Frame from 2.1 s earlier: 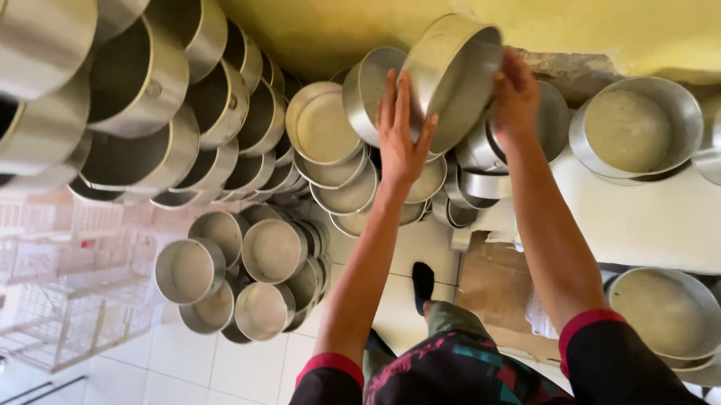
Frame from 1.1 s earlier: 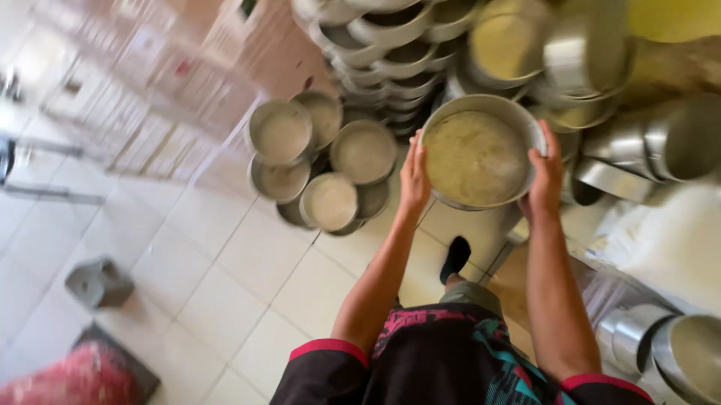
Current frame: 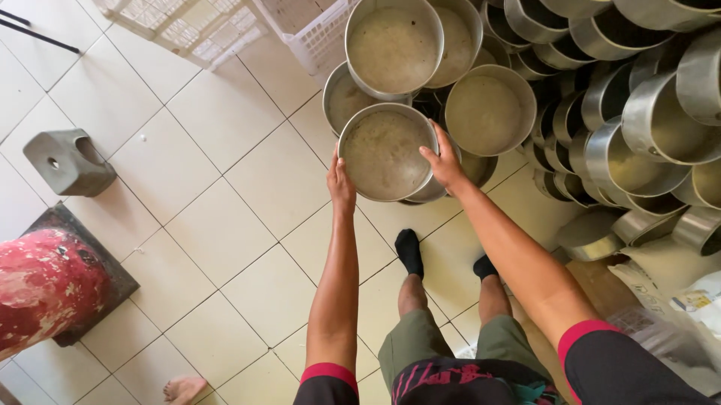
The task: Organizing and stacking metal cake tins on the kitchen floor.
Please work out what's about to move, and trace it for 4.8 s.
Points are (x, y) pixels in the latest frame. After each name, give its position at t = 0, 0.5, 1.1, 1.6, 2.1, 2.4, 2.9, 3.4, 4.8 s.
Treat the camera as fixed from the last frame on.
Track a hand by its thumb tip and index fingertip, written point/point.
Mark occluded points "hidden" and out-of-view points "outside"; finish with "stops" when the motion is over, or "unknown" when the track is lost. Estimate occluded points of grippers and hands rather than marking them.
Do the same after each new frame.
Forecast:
large deep round metal cake tin: (388, 152) (387, 144) (384, 140) stops
deep round metal cake tin: outside outside outside outside outside outside outside outside (574, 160)
left hand: (340, 158)/(340, 142) (342, 147)/(339, 132) (338, 147)/(327, 139) (391, 177)/(364, 164) (717, 244)/outside outside outside outside (570, 201)/(557, 158)
right hand: (421, 149)/(429, 120) (418, 142)/(426, 112) (426, 141)/(436, 114) (545, 196)/(540, 183) outside outside outside outside (701, 218)/outside

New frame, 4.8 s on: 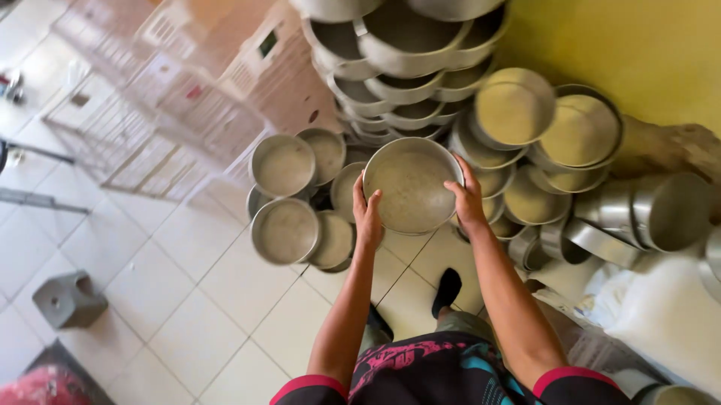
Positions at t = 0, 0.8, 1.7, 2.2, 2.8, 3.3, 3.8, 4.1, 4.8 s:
deep round metal cake tin: (413, 186) (349, 210) (338, 209) (335, 209) (337, 185) stops
deep round metal cake tin: (671, 211) (671, 211) (671, 211) (671, 211) (671, 211) (671, 211) (671, 211) (671, 211) (701, 310)
left hand: (377, 192)/(364, 170) (307, 230)/(296, 220) (297, 229)/(291, 223) (298, 233)/(284, 228) (330, 230)/(307, 219) (490, 211)/(482, 187) (602, 244)/(602, 220) (648, 274)/(650, 254) (678, 292)/(681, 270)
right hand: (448, 184)/(453, 153) (362, 197)/(366, 184) (349, 202)/(352, 186) (349, 206)/(352, 190) (404, 220)/(410, 203) (570, 240)/(590, 229) (659, 301)/(681, 298) (648, 326)/(657, 330) (661, 334)/(671, 338)

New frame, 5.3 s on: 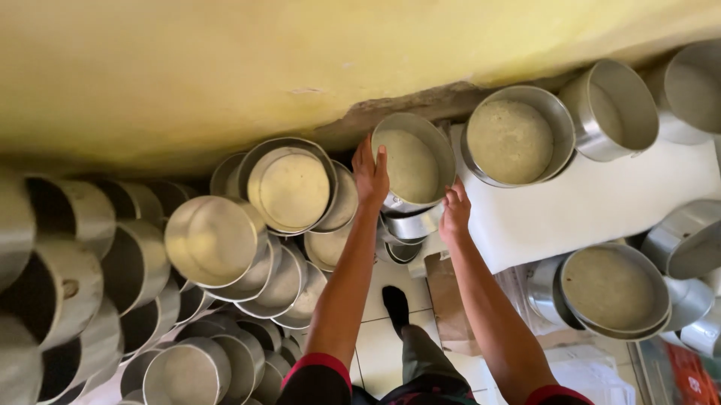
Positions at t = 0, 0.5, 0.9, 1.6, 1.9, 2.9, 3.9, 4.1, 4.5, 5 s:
deep round metal cake tin: (411, 160) (378, 210) (272, 338) outside outside outside outside stops
left hand: (383, 149)/(368, 134) (328, 227)/(311, 216) (230, 397)/(196, 384) outside outside outside outside outside outside (252, 369)/(246, 365)
right hand: (447, 188)/(449, 172) (445, 200)/(437, 186) (308, 341)/(286, 295) outside outside outside outside outside/(266, 398) (366, 329)/(364, 313) (402, 251)/(417, 220)

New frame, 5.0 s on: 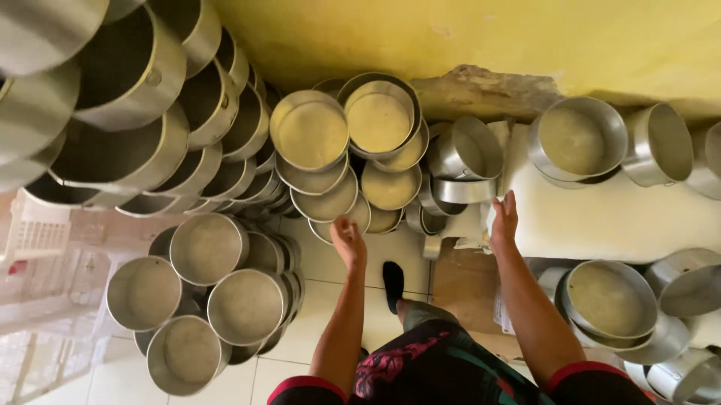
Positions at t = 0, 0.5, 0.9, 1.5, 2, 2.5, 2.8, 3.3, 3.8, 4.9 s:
small shiny round metal cake tin: (310, 130) (310, 130) (339, 116) (372, 113) (374, 133) (264, 225) (211, 281) (188, 291) (188, 285) (226, 257)
left hand: (353, 221)/(349, 216) (316, 145)/(305, 142) (333, 133)/(313, 128) (356, 136)/(337, 125) (351, 165)/(336, 151) (251, 266)/(230, 259) (201, 323)/(178, 320) (181, 329)/(161, 326) (183, 320)/(162, 318) (320, 227)/(310, 217)
right hand: (496, 200)/(512, 189) (419, 90)/(428, 71) (373, 102)/(374, 79) (406, 112)/(406, 86) (410, 141)/(407, 121) (294, 221)/(285, 198) (233, 274)/(220, 255) (211, 282)/(199, 264) (213, 276)/(200, 258) (455, 195)/(460, 183)

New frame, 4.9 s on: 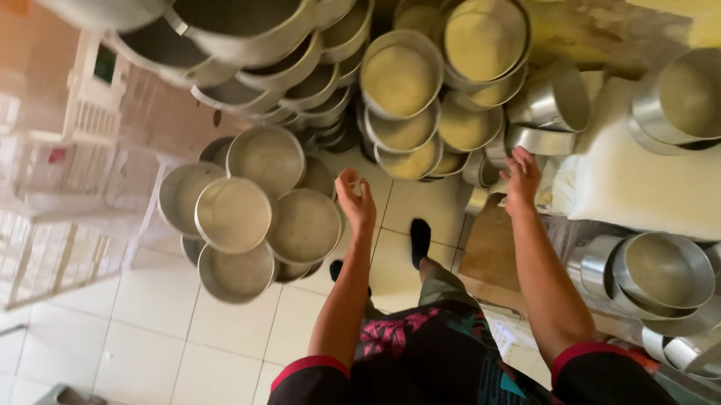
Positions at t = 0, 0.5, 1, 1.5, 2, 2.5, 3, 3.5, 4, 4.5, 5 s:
small round metal cake tin: (401, 74) (401, 74) (380, 66) (405, 69) (438, 130) (491, 204) (492, 236) (477, 253) (426, 246) (393, 237) (387, 237)
left hand: (362, 180)/(353, 168) (363, 107)/(351, 104) (359, 103)/(348, 91) (378, 112)/(362, 93) (407, 164)/(385, 133) (455, 206)/(439, 182) (453, 234)/(437, 211) (443, 253)/(428, 232) (407, 255)/(393, 242) (382, 250)/(368, 239) (375, 248)/(362, 238)
right hand: (513, 158)/(521, 145) (436, 95)/(436, 92) (408, 85)/(410, 73) (431, 100)/(440, 82) (466, 161)/(481, 137) (510, 226)/(524, 203) (510, 249)/(521, 224) (493, 265)/(501, 245) (442, 257)/(446, 243) (408, 248)/(410, 235) (401, 247)/(402, 232)

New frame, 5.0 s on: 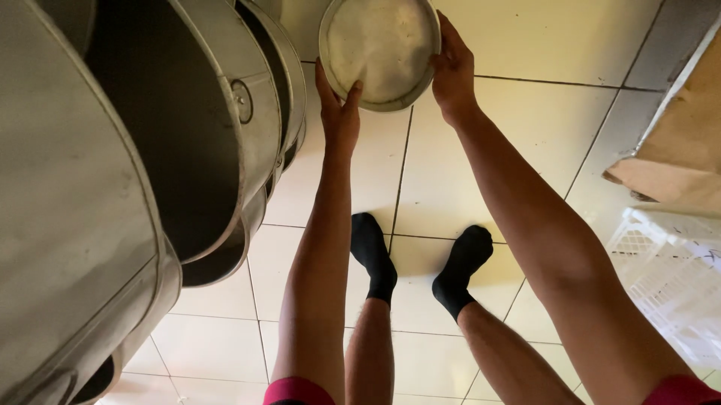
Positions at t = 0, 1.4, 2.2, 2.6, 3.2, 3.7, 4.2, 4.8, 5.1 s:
small round metal cake tin: (380, 49) (338, 155) stops
left hand: (359, 81)/(319, 55) (374, 162)/(337, 135) unknown
right hand: (434, 63)/(435, 12) (497, 125)/(526, 92) unknown

